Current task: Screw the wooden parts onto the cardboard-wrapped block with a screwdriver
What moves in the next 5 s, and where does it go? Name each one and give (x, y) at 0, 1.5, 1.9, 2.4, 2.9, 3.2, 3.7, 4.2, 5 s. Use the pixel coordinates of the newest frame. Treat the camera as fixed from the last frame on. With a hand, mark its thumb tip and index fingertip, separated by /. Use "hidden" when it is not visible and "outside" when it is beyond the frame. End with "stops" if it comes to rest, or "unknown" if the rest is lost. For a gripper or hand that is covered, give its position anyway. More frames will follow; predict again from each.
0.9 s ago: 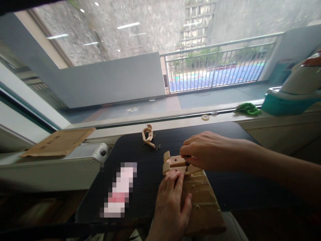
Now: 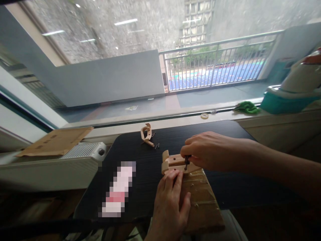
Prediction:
black-handled screwdriver: (187, 160) (186, 160) (186, 159) (184, 153) (216, 149) (215, 158) (216, 162) (216, 163) (185, 159)
left hand: (185, 193)/(183, 172) (184, 194)/(183, 172) (184, 194)/(183, 172) (184, 195)/(183, 173) (162, 181)/(155, 168) (170, 177)/(163, 167) (171, 179)/(165, 167) (171, 178)/(166, 167) (184, 198)/(186, 180)
right hand: (191, 158)/(192, 161) (183, 153)/(188, 153) (192, 158)/(193, 162) (177, 156)/(184, 155) (210, 154)/(209, 153) (204, 163)/(202, 157) (205, 167)/(202, 161) (206, 166)/(202, 161) (179, 139)/(186, 156)

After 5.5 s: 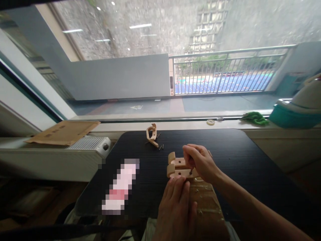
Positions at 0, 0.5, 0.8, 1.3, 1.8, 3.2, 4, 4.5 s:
black-handled screwdriver: (192, 166) (190, 159) (192, 163) (191, 167) (192, 169) (193, 166) (194, 165) (192, 168)
right hand: (183, 147)/(189, 160) (179, 152)/(182, 160) (186, 163)/(190, 163) (194, 164)/(195, 169) (198, 164)/(196, 171) (198, 163)/(197, 164) (197, 164)/(198, 165) (198, 166)/(200, 170)

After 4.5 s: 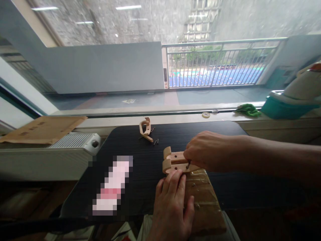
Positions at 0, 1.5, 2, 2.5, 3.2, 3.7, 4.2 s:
right hand: (196, 161)/(197, 165) (195, 158)/(196, 164) (196, 160)/(196, 160) (193, 158)/(198, 160) (191, 165)/(192, 169) (195, 157)/(197, 160) (192, 163)/(188, 167)

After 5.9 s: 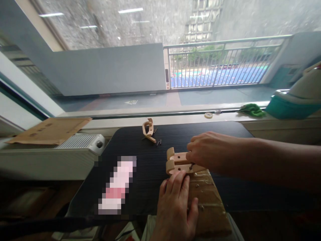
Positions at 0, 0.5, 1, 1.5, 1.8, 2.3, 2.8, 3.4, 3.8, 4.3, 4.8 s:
black-handled screwdriver: (192, 165) (193, 164) (193, 161) (197, 158) (197, 158) (198, 159) (198, 159) (195, 162) stops
left hand: (193, 198)/(191, 176) (191, 200)/(191, 179) (118, 177)/(114, 169) (131, 164)/(127, 159) (125, 181)/(123, 177) (130, 194)/(127, 182) (146, 192)/(143, 176) (198, 201)/(197, 179) (201, 201)/(198, 179) stops
right hand: (199, 161)/(198, 166) (191, 153)/(198, 156) (194, 155)/(200, 159) (197, 154)/(203, 160) (200, 156)/(206, 161) (199, 156)/(206, 162) (203, 157)/(207, 163) (196, 159)/(197, 165) (194, 157)/(200, 158) (195, 161)/(194, 167) (197, 161)/(199, 160)

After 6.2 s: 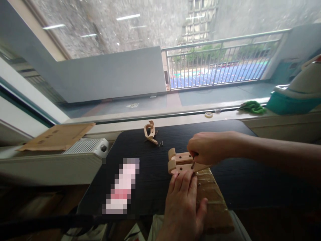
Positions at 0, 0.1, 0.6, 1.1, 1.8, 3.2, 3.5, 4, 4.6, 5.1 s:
black-handled screwdriver: (194, 161) (193, 161) (193, 163) (193, 162) (193, 165) (216, 159) (218, 161) (224, 155) (204, 164) (193, 164)
left hand: (203, 198)/(200, 178) (204, 198)/(200, 178) (204, 198)/(200, 177) (202, 199)/(199, 176) (202, 199)/(199, 177) (182, 180)/(173, 168) (182, 181)/(173, 167) (177, 177)/(168, 165) (175, 171)/(174, 164) (174, 171)/(175, 165)
right hand: (198, 158)/(198, 160) (197, 159)/(197, 160) (198, 158)/(198, 162) (197, 158)/(195, 159) (195, 157)/(198, 158) (211, 163)/(205, 157) (212, 164)/(206, 158) (220, 158)/(214, 150) (211, 162)/(208, 168) (199, 158)/(200, 164)

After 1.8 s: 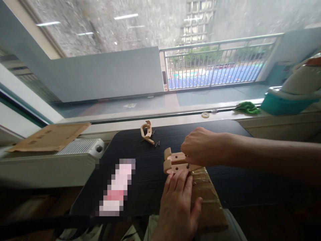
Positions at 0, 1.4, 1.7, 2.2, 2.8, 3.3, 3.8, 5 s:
black-handled screwdriver: (189, 164) (212, 158) (213, 160) (219, 154) (199, 163) (189, 163) hidden (187, 164)
left hand: (197, 198)/(194, 176) (178, 180)/(169, 167) (178, 180)/(170, 167) (173, 177)/(165, 165) (171, 170)/(170, 164) (170, 170)/(171, 164) (170, 170)/(172, 165) (175, 173)/(173, 165)
right hand: (190, 156)/(194, 157) (206, 162)/(201, 156) (207, 164)/(202, 158) (215, 157)/(209, 149) (206, 162)/(204, 167) (194, 158)/(196, 164) unknown

